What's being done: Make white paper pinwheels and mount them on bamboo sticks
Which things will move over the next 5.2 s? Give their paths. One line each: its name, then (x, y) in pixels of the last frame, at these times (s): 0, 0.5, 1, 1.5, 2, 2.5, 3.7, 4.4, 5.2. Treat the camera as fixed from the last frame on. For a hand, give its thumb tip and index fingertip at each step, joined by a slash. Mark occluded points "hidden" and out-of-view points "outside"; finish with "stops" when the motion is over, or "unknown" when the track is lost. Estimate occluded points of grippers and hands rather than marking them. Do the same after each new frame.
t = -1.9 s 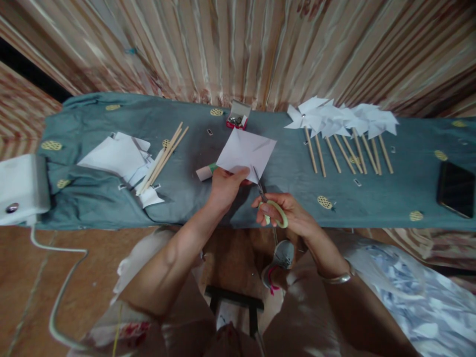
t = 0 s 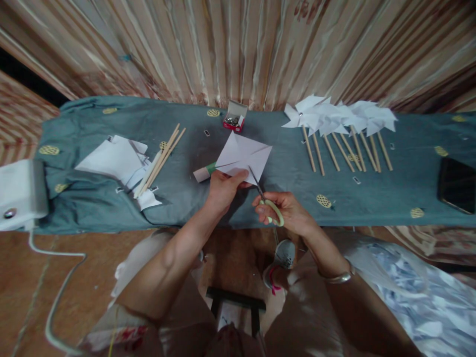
white paper square with diagonal cuts: (243, 159) (247, 160) (247, 160) (248, 160) (247, 161) (243, 159) (254, 180) stops
green-handled scissors: (264, 199) (265, 199) (265, 198) (265, 198) (264, 198) (266, 200) hidden (304, 189) (304, 189)
left hand: (251, 171)/(248, 168) (252, 174)/(249, 170) (253, 174)/(249, 171) (253, 174)/(250, 171) (252, 174)/(249, 171) (252, 171)/(247, 167) (238, 183)/(245, 167) (250, 207)/(254, 193) (247, 212)/(249, 203)
right hand: (252, 211)/(255, 211) (253, 209)/(256, 210) (252, 211)/(256, 209) (251, 209)/(256, 209) (251, 208)/(257, 210) (252, 215)/(258, 213) (290, 185)/(283, 175) (263, 183)/(251, 173) (262, 183)/(251, 174)

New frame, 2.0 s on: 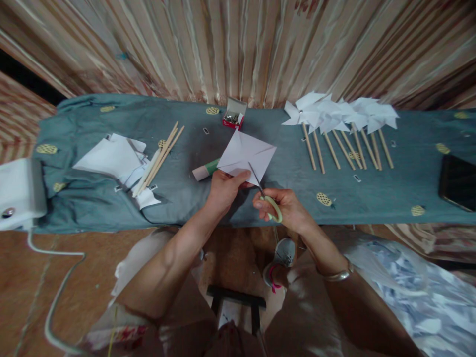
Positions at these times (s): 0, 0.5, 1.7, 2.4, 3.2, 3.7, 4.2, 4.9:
white paper square with diagonal cuts: (246, 159) (243, 157) (253, 178) stops
green-handled scissors: (264, 196) (265, 199) hidden (304, 186) stops
green and white glue stick: (211, 167) (211, 167) (211, 167) (211, 167) (211, 167) (211, 167) (218, 163) (261, 183)
translucent glue stick cap: (198, 174) (198, 174) (198, 174) (198, 174) (198, 174) (198, 174) (201, 172) (238, 197)
left hand: (251, 172)/(249, 169) (251, 169)/(247, 166) (238, 181)/(245, 166) (249, 205)/(254, 191) (246, 210)/(249, 202) (221, 197)/(223, 188) (210, 174)/(209, 164) (249, 190)/(253, 193)
right hand: (250, 206)/(256, 208) (252, 213)/(257, 211) (290, 183)/(283, 173) (262, 182)/(251, 171) (261, 181)/(251, 172) (261, 181)/(251, 169) (254, 179)/(246, 167) (253, 184)/(254, 187)

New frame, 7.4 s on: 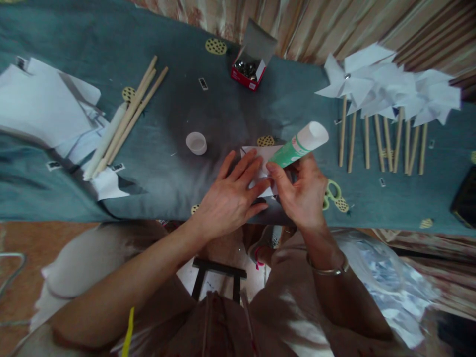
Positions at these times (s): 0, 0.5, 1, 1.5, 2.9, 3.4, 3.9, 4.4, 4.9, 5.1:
green and white glue stick: (297, 148) (289, 152) (288, 159) (295, 158) (287, 151) (293, 156) (298, 156) (294, 151) (292, 157) (297, 154)
right hand: (270, 164)/(278, 162) (265, 169)/(274, 162) (268, 177)/(274, 164) (272, 175)/(280, 168) (264, 171)/(272, 162) (269, 176)/(277, 166) (273, 173)/(280, 165) (269, 170)/(275, 162) (270, 175)/(277, 166) (272, 173)/(280, 164)

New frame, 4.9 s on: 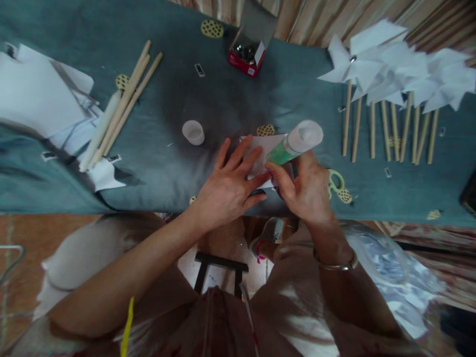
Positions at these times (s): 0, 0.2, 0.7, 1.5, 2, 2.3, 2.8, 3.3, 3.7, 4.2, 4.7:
green and white glue stick: (293, 145) (298, 141) (326, 130) (330, 144) (310, 146) (301, 151) (293, 152) (289, 154) (280, 157) (270, 155) (192, 116)
translucent glue stick cap: (193, 132) (193, 132) (193, 132) (198, 134) (246, 159) (244, 162) (244, 161) (245, 163) (246, 165) (237, 166) (163, 134)
left hand: (265, 198)/(269, 177) (266, 198)/(271, 176) (264, 195)/(272, 179) (213, 137)/(202, 122) (252, 169)/(247, 155) (250, 168)/(252, 149) (251, 171)/(252, 146) (252, 172)/(252, 149) (253, 172)/(253, 150) (251, 173)/(251, 155) (184, 133)/(181, 126)
right hand: (270, 164)/(277, 155) (272, 162)/(280, 153) (302, 138)/(298, 144) (341, 139)/(315, 143) (319, 145)/(309, 148) (309, 151)/(299, 151) (302, 154)/(290, 155) (292, 157)/(284, 158) (279, 160)/(275, 156) (261, 160)/(258, 157) (282, 175)/(274, 168)

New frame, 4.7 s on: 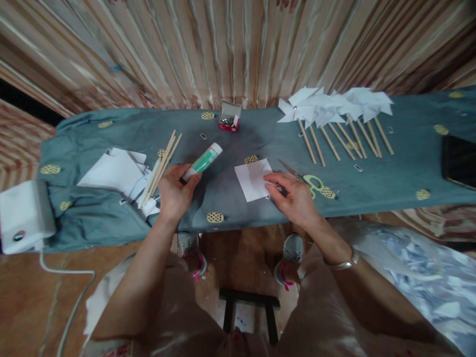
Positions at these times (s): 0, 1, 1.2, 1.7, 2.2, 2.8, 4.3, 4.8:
white paper square with diagonal cuts: (255, 179) (257, 179) (257, 178) (257, 175) (260, 188) stops
left hand: (200, 172)/(197, 169) (246, 197)/(251, 194) (246, 197)/(250, 195) (250, 190)/(250, 192) (259, 209)/(262, 211) (256, 206)/(256, 206) (254, 203)/(256, 206) (253, 203)/(255, 205)
right hand: (267, 185)/(262, 182) (272, 200)/(264, 191) (273, 199)/(264, 191) (276, 199)/(267, 192) (264, 208)/(261, 210) (262, 204)/(263, 205) (266, 206)/(258, 202) (265, 206)/(257, 203)

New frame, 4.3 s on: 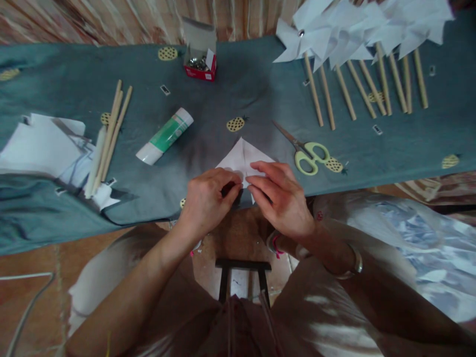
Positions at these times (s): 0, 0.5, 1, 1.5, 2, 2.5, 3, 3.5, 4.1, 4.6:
white paper square with diagonal cuts: (244, 169) (244, 168) (242, 167) (243, 168) (238, 167) (240, 170) (240, 173) (241, 174) (242, 180) (242, 178)
left hand: (238, 185)/(241, 187) (237, 184)/(240, 187) (237, 185)/(241, 187) (241, 188)/(245, 185) (235, 191)/(237, 182) (228, 185)/(230, 167) (245, 201)/(247, 194) (243, 198)/(245, 197) (238, 205)/(239, 206) (237, 203)/(238, 203)
right hand: (253, 188)/(243, 183) (251, 187)/(242, 184) (252, 185)/(236, 177) (266, 180)/(247, 165) (265, 185)/(253, 173) (265, 188)/(252, 178) (268, 190)/(254, 183) (274, 180)/(260, 162) (256, 201)/(253, 197) (256, 201)/(253, 200)

